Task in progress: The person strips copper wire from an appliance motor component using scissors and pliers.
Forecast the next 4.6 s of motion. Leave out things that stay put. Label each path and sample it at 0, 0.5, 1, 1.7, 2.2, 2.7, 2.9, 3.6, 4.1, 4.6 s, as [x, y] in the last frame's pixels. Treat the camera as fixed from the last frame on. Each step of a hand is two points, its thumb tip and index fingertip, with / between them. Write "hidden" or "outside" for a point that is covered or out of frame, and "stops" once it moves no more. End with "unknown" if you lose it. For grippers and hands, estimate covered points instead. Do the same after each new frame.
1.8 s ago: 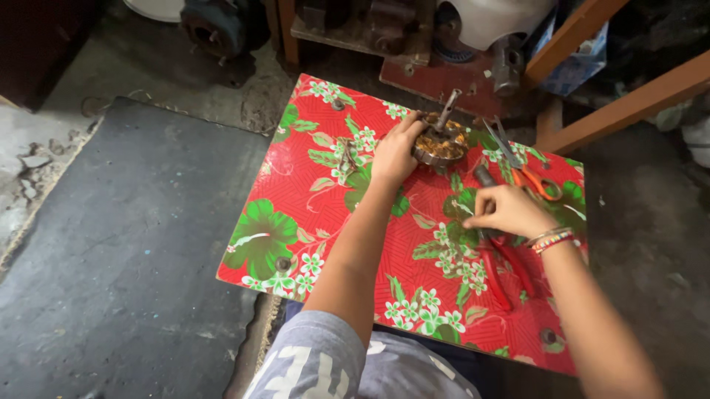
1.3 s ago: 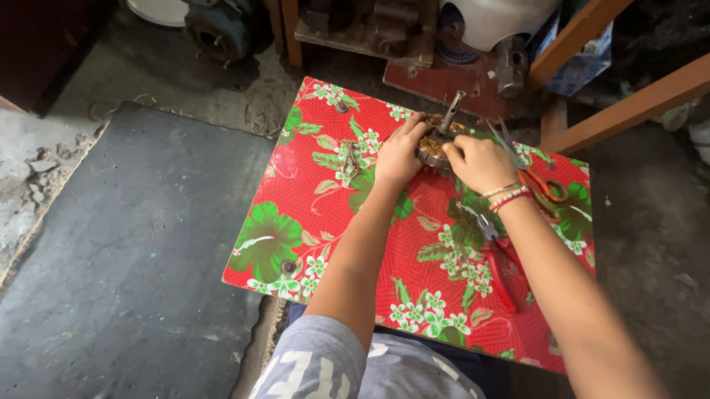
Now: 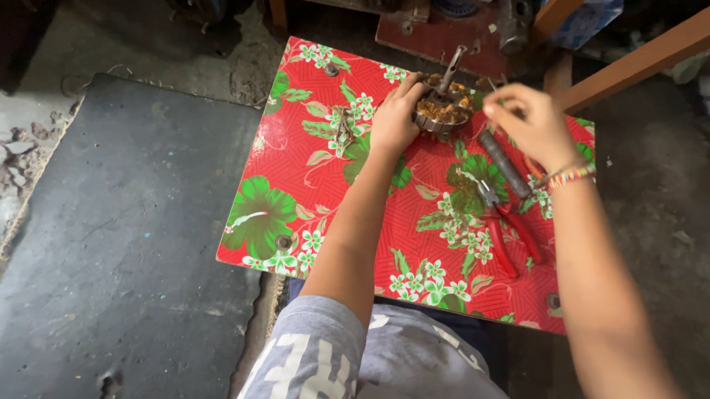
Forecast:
right hand: [481, 112]/[484, 108] [451, 106]/[454, 105] [567, 57]/[563, 62] [450, 95]/[454, 88] [452, 99]/[457, 98] [596, 61]/[590, 69] [472, 175]/[477, 170] [447, 107]/[459, 103] [521, 58]/[523, 62] [477, 160]/[478, 151]

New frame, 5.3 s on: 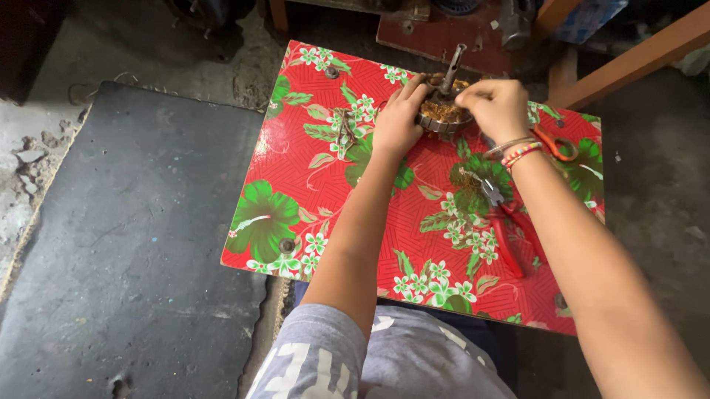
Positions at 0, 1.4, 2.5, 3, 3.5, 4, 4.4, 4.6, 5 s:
right hand: [464, 96]/[465, 94] [464, 105]/[468, 107] [450, 108]/[455, 104] [459, 98]/[472, 103] [474, 163]/[489, 162] [451, 118]/[460, 113] [454, 111]/[464, 111] [457, 110]/[467, 112] [508, 74]/[506, 81]

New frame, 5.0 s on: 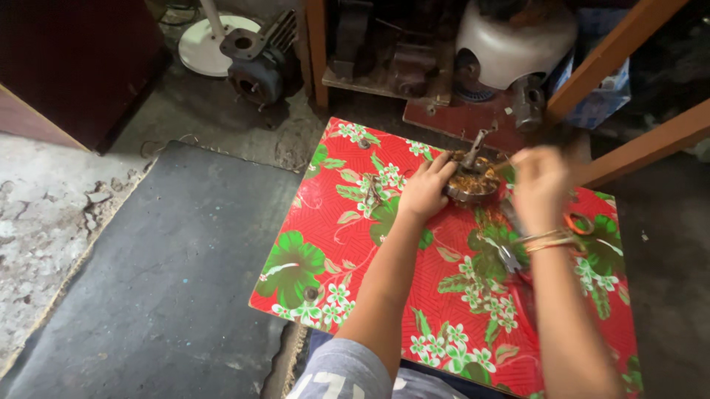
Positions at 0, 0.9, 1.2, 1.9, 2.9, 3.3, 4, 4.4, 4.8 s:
round motor stator with shaft and copper windings: [470, 178] [465, 165] [466, 163] [467, 163] [463, 164] [466, 167] [472, 176] stops
left hand: [441, 195]/[455, 164] [442, 183]/[452, 152] [442, 180]/[453, 150] [440, 187]/[451, 148] [439, 186]/[453, 152] [439, 183]/[455, 157] [444, 183]/[467, 166] stops
right hand: [523, 152]/[522, 158] [474, 163]/[478, 161] [475, 161]/[479, 158] [497, 218]/[499, 214] [471, 173]/[475, 171] [476, 168]/[476, 171] [491, 234]/[495, 229] [467, 200]/[475, 183] [472, 195]/[476, 191]

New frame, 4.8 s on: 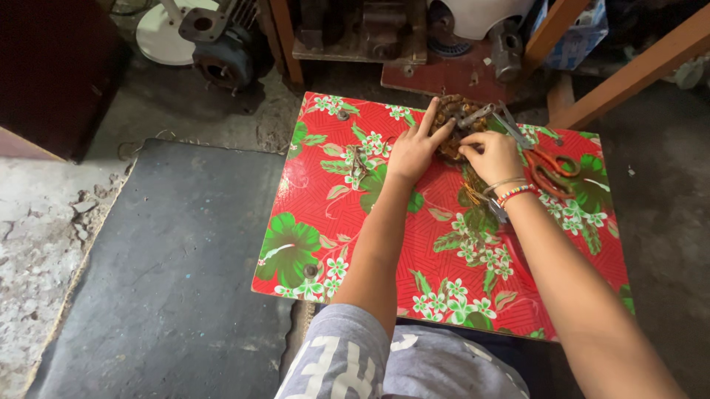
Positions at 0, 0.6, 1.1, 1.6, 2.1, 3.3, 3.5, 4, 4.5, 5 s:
right hand: [462, 149]/[465, 143] [532, 96]/[533, 94] [481, 161]/[485, 150] [468, 146]/[473, 147] [472, 137]/[471, 140] [457, 144]/[461, 140] [458, 143]/[461, 139] [572, 58]/[571, 52] [475, 169]/[492, 162] [456, 142]/[464, 142]

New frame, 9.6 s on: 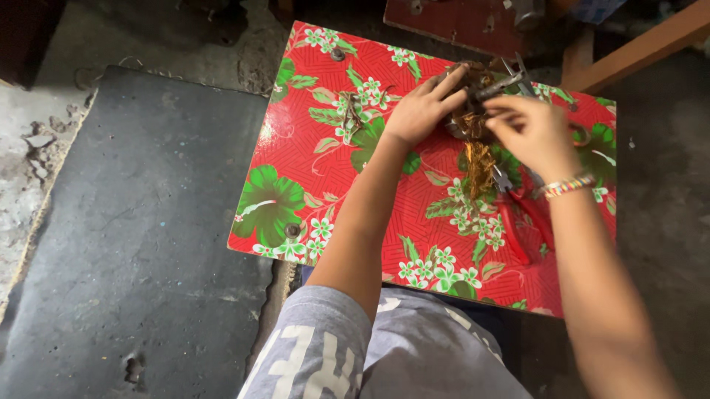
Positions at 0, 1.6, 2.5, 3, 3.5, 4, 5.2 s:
round motor stator with shaft and copper windings: [470, 100] [471, 102] [470, 107] [474, 105] [464, 88] [465, 91] [442, 71]
bunch of copper wire strands: [478, 171] [478, 171] [468, 166] [493, 161] [488, 153] [480, 145] [542, 143]
left hand: [446, 106]/[461, 91] [446, 107]/[460, 96] [434, 117]/[463, 89] [431, 117]/[462, 88] [435, 116]/[447, 83] [435, 114]/[450, 83] [440, 68]/[421, 53]
right hand: [490, 124]/[488, 106] [613, 113]/[609, 100] [467, 184]/[461, 162] [498, 165]/[499, 144] [562, 137]/[557, 121] [457, 150]/[494, 122] [565, 119]/[542, 126]

